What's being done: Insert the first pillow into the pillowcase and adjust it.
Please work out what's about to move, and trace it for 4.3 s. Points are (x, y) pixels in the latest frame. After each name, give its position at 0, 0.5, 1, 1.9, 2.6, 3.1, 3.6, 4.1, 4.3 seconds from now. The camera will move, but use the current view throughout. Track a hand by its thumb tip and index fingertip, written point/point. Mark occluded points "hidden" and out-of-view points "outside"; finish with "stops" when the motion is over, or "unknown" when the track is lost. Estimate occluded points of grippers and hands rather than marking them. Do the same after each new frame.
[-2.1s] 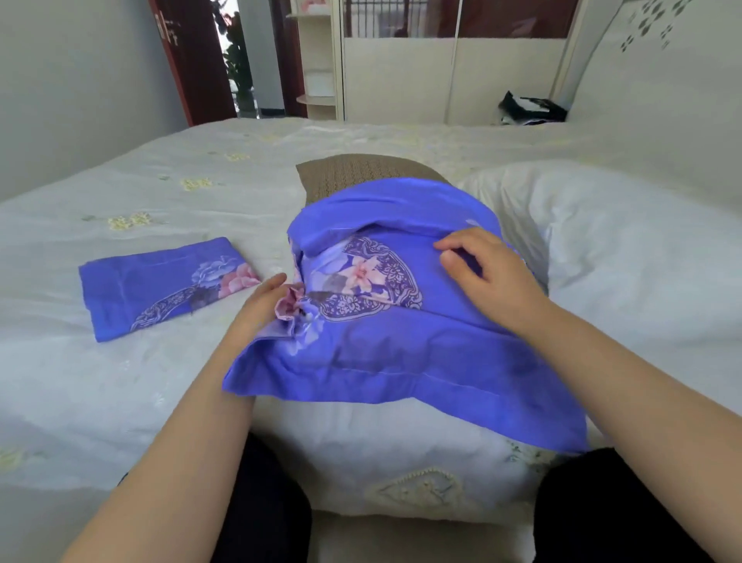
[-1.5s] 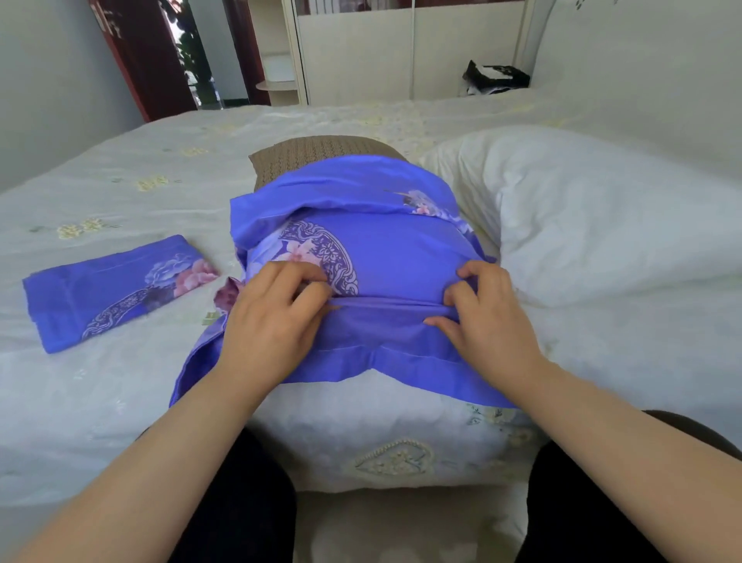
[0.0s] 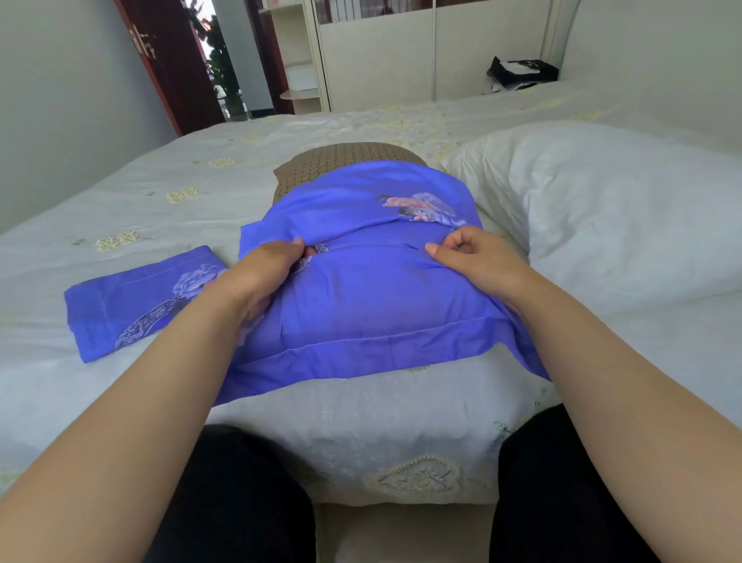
purple floral pillowcase: (369, 279) (367, 276) (366, 271) (375, 267) (398, 265) (425, 261) (423, 256) (433, 255) (442, 260)
brown pillow with paisley underside: (336, 157) (337, 152) (336, 148) (339, 150) (295, 172) (275, 190) (263, 189) (258, 190) (269, 200)
left hand: (311, 236)/(323, 262) (322, 249)/(323, 269) (308, 240)/(317, 249) (295, 233)/(266, 258) (326, 267)/(318, 293) (375, 256)/(367, 273) (363, 266)/(333, 259) (336, 244)/(280, 221) (346, 248)/(344, 248)
right hand: (426, 246)/(438, 253) (415, 225)/(440, 256) (409, 218)/(422, 234) (430, 199)/(425, 226) (420, 160)/(442, 164) (437, 271)/(461, 316) (395, 322)/(373, 347) (451, 311)/(432, 328) (469, 311)/(451, 319)

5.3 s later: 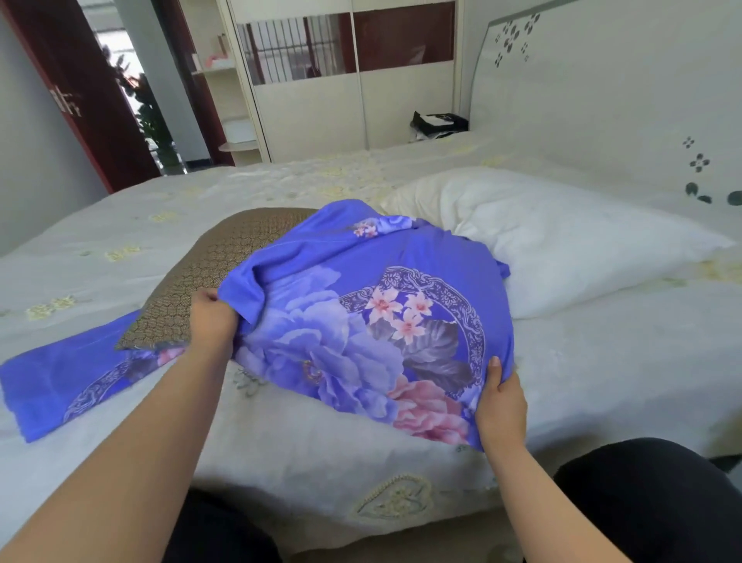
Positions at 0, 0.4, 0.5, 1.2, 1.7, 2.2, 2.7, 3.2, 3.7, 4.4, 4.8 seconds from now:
purple floral pillowcase: (377, 319) (389, 320) (389, 319) (390, 322) (374, 334) (397, 342) (369, 330) (327, 289) (317, 300) (317, 306) (305, 327)
brown pillow with paisley underside: (209, 265) (200, 271) (205, 267) (203, 258) (177, 224) (198, 233) (193, 206) (36, 152) (43, 174) (78, 216) (102, 223)
left hand: (237, 297)/(233, 299) (340, 215)/(311, 215) (353, 230)/(319, 219) (276, 269)/(277, 266) (286, 163)/(285, 190) (355, 207)/(344, 214) (356, 175)/(338, 184) (144, 128)/(143, 130) (206, 159)/(192, 179) (215, 174)/(199, 193) (236, 180)/(225, 193)
right hand: (499, 355)/(495, 365) (486, 382)/(485, 395) (493, 371)/(494, 381) (483, 202)/(465, 234) (488, 221)/(477, 225) (489, 244)/(491, 260) (498, 213)/(487, 233) (513, 183)/(498, 191) (493, 162)/(481, 167) (366, 197)/(388, 201) (233, 163)/(261, 171)

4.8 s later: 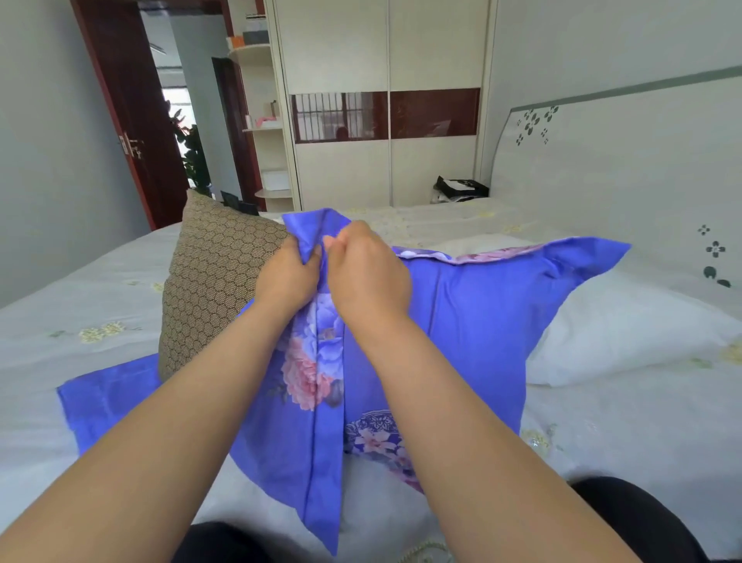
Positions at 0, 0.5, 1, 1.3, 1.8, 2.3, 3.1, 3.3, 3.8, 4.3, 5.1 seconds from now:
purple floral pillowcase: (365, 377) (390, 360) (378, 363) (407, 372) (399, 365) (378, 327) (395, 342) (386, 343) (386, 341) (398, 311) (423, 287)
brown pillow with paisley underside: (215, 273) (226, 284) (232, 289) (237, 291) (222, 272) (171, 231) (235, 289) (238, 282) (235, 306) (227, 322) (286, 341)
left hand: (318, 244)/(304, 252) (327, 261)/(314, 266) (326, 278)/(317, 279) (327, 277)/(317, 280) (340, 241)/(314, 256) (230, 223)/(232, 219) (302, 287)/(294, 285) (282, 291)/(271, 283) (276, 307)/(263, 310) (276, 276)/(275, 277) (283, 345)/(269, 355)
right hand: (332, 236)/(348, 242) (432, 298)/(446, 303) (390, 292)/(397, 301) (560, 300)/(568, 313) (504, 279)/(508, 301) (539, 229)/(520, 252) (484, 290)/(513, 299) (466, 304)/(507, 303) (427, 328)/(486, 310) (457, 296)/(463, 295) (392, 307)/(402, 309)

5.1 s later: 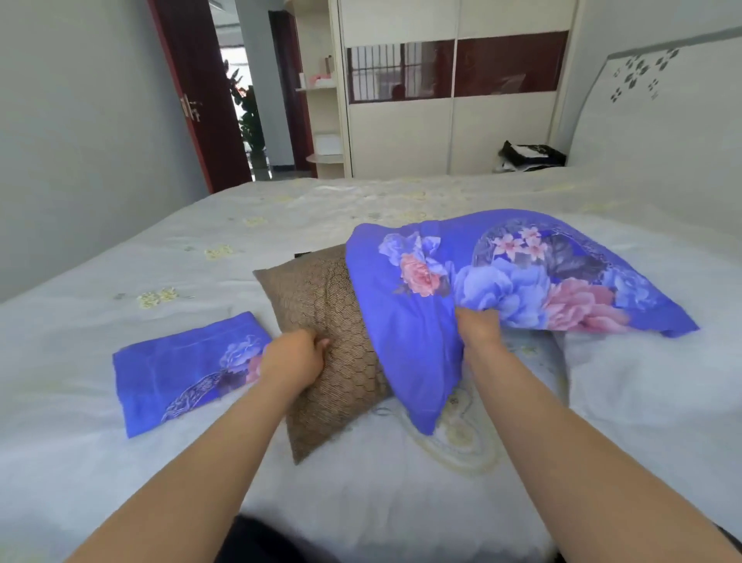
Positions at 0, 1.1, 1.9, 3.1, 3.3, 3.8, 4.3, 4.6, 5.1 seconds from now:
purple floral pillowcase: (493, 279) (400, 282) (390, 313) (371, 333) (365, 339) (337, 327) (312, 325) (326, 322) (363, 325)
brown pillow with paisley underside: (330, 331) (373, 391) (380, 428) (386, 427) (366, 350) (338, 339) (393, 366) (402, 389) (238, 438)
left hand: (327, 336)/(312, 345) (374, 348)/(368, 347) (333, 398)/(320, 400) (223, 381)/(255, 377) (252, 408)/(248, 429) (215, 459)/(212, 483) (224, 435)/(212, 453) (230, 419)/(228, 399) (389, 428)/(375, 354)
right hand: (452, 300)/(464, 302) (431, 378)/(436, 324) (435, 421)/(460, 395) (408, 413)/(400, 411) (395, 437)/(396, 443) (374, 477)/(374, 442) (414, 324)/(414, 276) (430, 338)/(437, 342) (457, 403)/(478, 426)

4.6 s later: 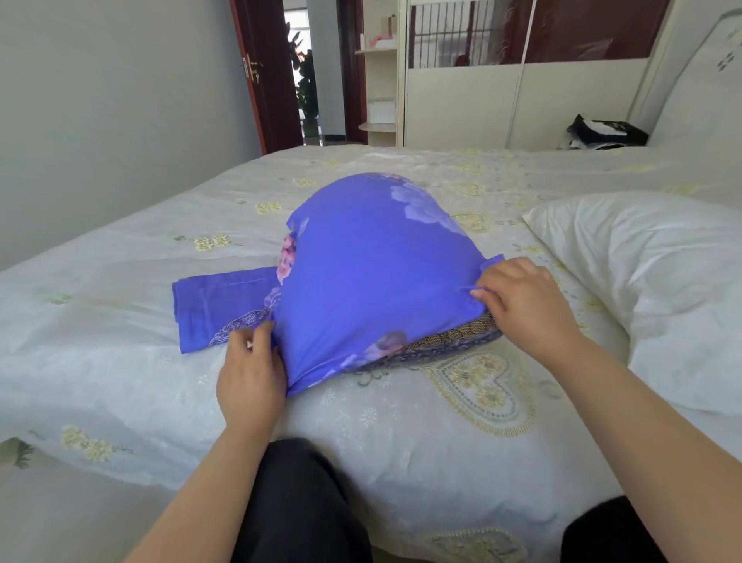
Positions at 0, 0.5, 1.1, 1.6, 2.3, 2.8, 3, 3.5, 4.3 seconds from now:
purple floral pillowcase: (371, 267) (407, 277) (430, 273) (411, 258) (393, 202) (411, 289) (418, 295) (412, 289) (413, 286)
brown pillow with paisley underside: (441, 341) (280, 365) (449, 371) (441, 415) (440, 404) (410, 382) (417, 301) (412, 295) (412, 291)
left hand: (274, 347)/(273, 329) (423, 379)/(417, 306) (398, 343)/(410, 320) (441, 379)/(400, 377) (419, 386)/(399, 374) (376, 358)/(389, 354) (387, 368)/(394, 369) (288, 351)/(292, 338) (345, 349)/(311, 288)
right hand: (476, 293)/(482, 300) (495, 366)/(514, 392) (509, 360)/(499, 348) (454, 362)/(454, 371) (461, 355)/(452, 328) (562, 390)/(540, 396) (565, 404)/(548, 411) (442, 391)/(440, 348) (483, 341)/(492, 346)

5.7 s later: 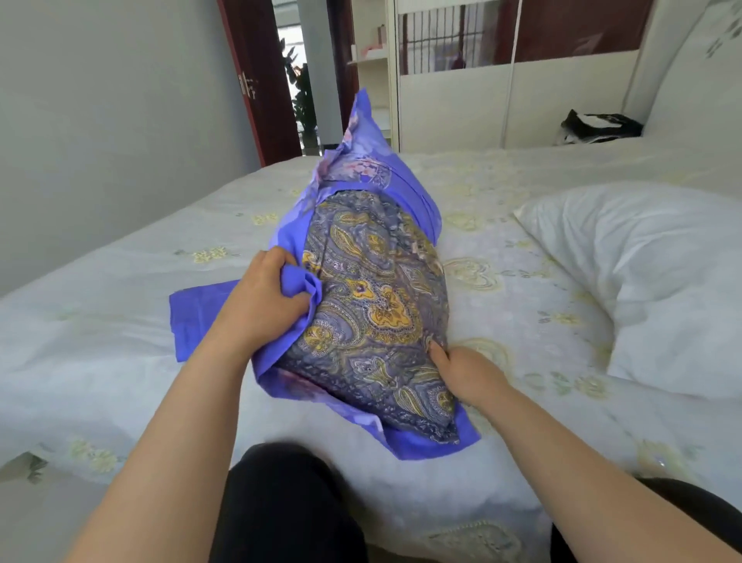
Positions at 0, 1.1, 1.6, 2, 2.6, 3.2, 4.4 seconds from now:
purple floral pillowcase: (354, 174) (473, 216) (458, 202) (449, 213) (459, 201) (453, 220) (453, 232)
brown pillow with paisley underside: (373, 302) (459, 337) (439, 330) (449, 331) (443, 333) (452, 342) (446, 370)
left hand: (302, 294)/(297, 275) (351, 357)/(371, 296) (368, 289)/(373, 274) (423, 248)/(417, 234) (421, 248)/(422, 236) (368, 263)/(379, 241) (411, 288)/(393, 301)
right hand: (428, 341)/(439, 369) (524, 323)/(559, 267) (419, 250)/(441, 223) (453, 244)/(464, 249) (452, 244)/(460, 256) (535, 257)/(535, 243) (481, 299)/(495, 299)

